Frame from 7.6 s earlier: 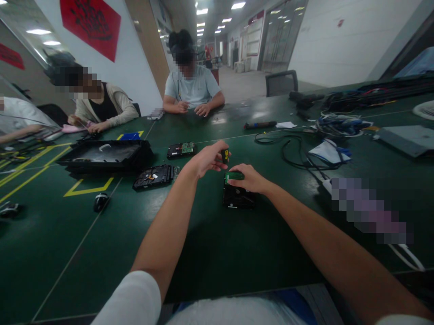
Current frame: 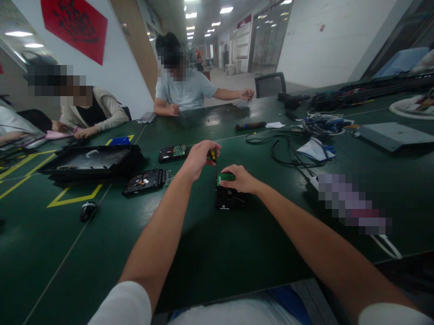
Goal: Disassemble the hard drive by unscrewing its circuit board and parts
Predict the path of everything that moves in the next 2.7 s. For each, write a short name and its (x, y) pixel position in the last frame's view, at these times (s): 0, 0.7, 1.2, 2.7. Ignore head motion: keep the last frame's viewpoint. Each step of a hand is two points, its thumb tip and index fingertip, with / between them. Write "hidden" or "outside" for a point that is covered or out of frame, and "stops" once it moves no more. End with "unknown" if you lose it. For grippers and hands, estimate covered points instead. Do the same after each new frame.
left hand: (215, 145)/(220, 149) (214, 145)/(216, 149) (213, 144)/(220, 146) (227, 144)/(214, 150)

